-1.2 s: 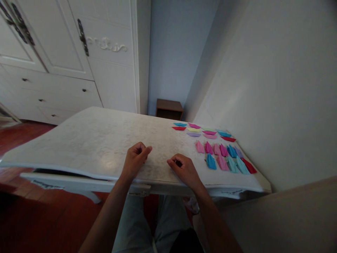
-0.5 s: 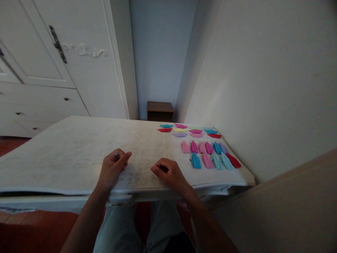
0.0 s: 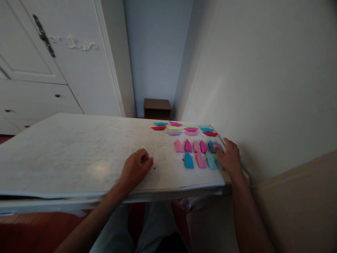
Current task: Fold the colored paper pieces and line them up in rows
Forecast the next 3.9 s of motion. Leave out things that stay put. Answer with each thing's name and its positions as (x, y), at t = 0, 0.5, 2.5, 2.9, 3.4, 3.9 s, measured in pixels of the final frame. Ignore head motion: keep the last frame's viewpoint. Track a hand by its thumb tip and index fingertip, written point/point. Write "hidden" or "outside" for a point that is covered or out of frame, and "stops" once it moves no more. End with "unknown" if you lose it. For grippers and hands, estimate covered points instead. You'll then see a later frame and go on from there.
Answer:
blue folded paper: (189, 161) (191, 159) (73, 158) (74, 159) (70, 161) (70, 161)
magenta folded paper: (204, 147) (203, 145) (134, 140) stops
pink folded paper: (201, 160) (201, 160) (130, 164) stops
blue folded paper: (212, 147) (207, 146) (158, 140) stops
mint folded paper: (211, 162) (210, 165) (158, 156) stops
blue paper boat: (161, 124) (161, 124) (156, 125) (155, 126) (126, 127) (75, 146)
red paper boat: (159, 128) (159, 128) (156, 129) (158, 129) (134, 127) (90, 152)
left hand: (151, 158)/(148, 161) (199, 162)/(193, 144) (73, 151)/(63, 145) (70, 151)/(62, 146) (58, 151)/(65, 147) (55, 149)/(63, 146)
right hand: (214, 144)/(221, 138) (200, 147)/(207, 140) (157, 130)/(160, 128) (155, 130)/(153, 125) (128, 131)/(123, 126) (85, 149)/(73, 135)

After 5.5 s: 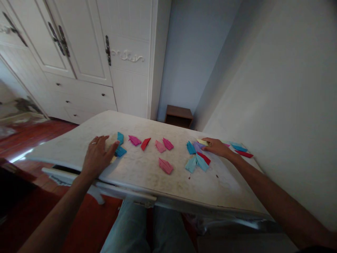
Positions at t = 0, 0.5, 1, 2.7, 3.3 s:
yellow paper boat: (202, 142) (179, 140) (173, 139) (175, 142) (175, 142)
lavender paper boat: (201, 146) (177, 145) (173, 155) stops
magenta paper boat: hidden (182, 149) (177, 153) stops
bunch of pink, blue and red paper boats: (237, 148) (237, 148) (237, 148) (215, 145) (205, 145)
left hand: (117, 142)/(113, 137) (116, 142)/(112, 139) (117, 142)/(112, 140) (128, 149)/(122, 139) (126, 148)/(121, 140)
right hand: (202, 147)/(199, 140) (180, 145)/(179, 139) (175, 140)/(175, 135) (210, 145)/(211, 142) (199, 144)/(200, 143)

